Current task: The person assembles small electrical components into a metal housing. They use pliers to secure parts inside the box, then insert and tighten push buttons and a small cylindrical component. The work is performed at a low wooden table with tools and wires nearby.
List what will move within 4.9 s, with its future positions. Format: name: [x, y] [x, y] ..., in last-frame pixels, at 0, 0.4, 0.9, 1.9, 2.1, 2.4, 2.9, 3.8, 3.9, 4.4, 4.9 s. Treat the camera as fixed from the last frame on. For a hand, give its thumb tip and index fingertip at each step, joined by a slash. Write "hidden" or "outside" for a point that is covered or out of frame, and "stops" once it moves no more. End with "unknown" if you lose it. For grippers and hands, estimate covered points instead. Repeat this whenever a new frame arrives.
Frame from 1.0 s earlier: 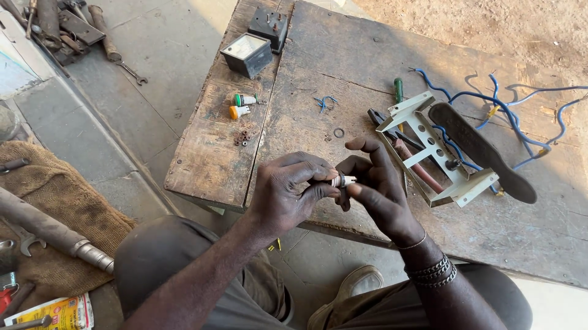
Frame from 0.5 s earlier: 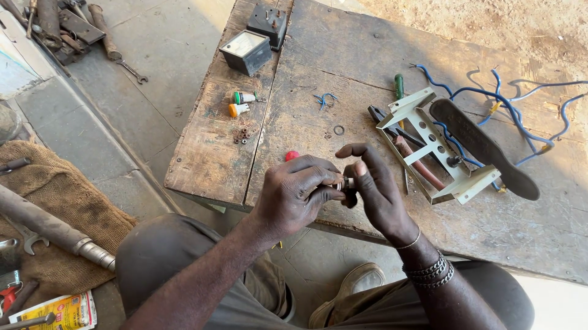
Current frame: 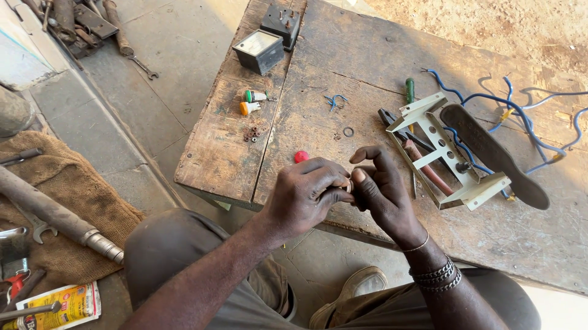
white indicator lamp body with black ring: [351, 184] [351, 184] [351, 188] [351, 184] [348, 188] [348, 188] [351, 184] [369, 172] [360, 178] [352, 180] [356, 183]
red lamp cap: [300, 157] [300, 157] [300, 157] [300, 157] [300, 157] [300, 157] [300, 157] [319, 161] [331, 170] [340, 178] [346, 180]
left hand: [353, 197]/[344, 182] [353, 196]/[345, 182] [353, 198]/[345, 184] [349, 199]/[340, 185] [350, 201]/[343, 188] [351, 200]/[344, 186] [351, 198]/[344, 184] [317, 170]/[318, 156] [326, 179]/[329, 162] [337, 187]/[339, 171] [342, 189]/[343, 174]
right hand: [357, 175]/[354, 161] [360, 175]/[354, 163] [359, 174]/[354, 163] [358, 177]/[354, 164] [355, 177]/[353, 167] [354, 178]/[352, 168] [353, 185]/[356, 164] [361, 179]/[365, 164] [352, 185]/[356, 168] [344, 191]/[352, 179] [349, 189]/[355, 183]

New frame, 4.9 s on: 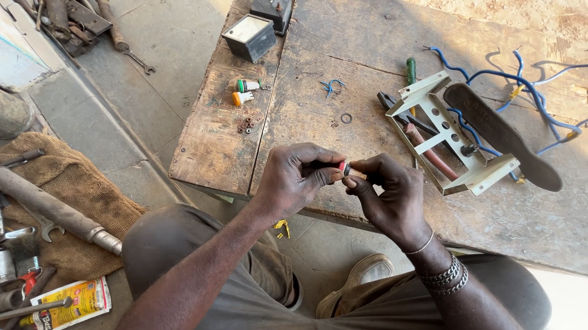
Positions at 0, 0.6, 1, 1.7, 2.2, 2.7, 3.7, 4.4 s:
white indicator lamp body with black ring: [353, 170] [355, 171] [352, 178] [264, 91] stops
red lamp cap: [343, 167] [343, 169] [344, 179] [256, 90] stops
orange-capped indicator lamp: [242, 97] [242, 97] [242, 97] [266, 109] [286, 119] [343, 161] [349, 162] [349, 160]
left hand: [340, 177]/[341, 161] [348, 184]/[345, 160] [354, 191]/[350, 170] [265, 103]/[246, 70] [284, 128]/[279, 111] [322, 162]/[340, 144] [341, 166]/[332, 159] [344, 164]/[337, 157]
right hand: [347, 176]/[353, 170] [352, 179]/[356, 164] [362, 165]/[361, 196] [349, 149]/[354, 134] [332, 146]/[331, 140] [350, 157]/[339, 171] [351, 171]/[348, 157] [355, 163]/[353, 159]

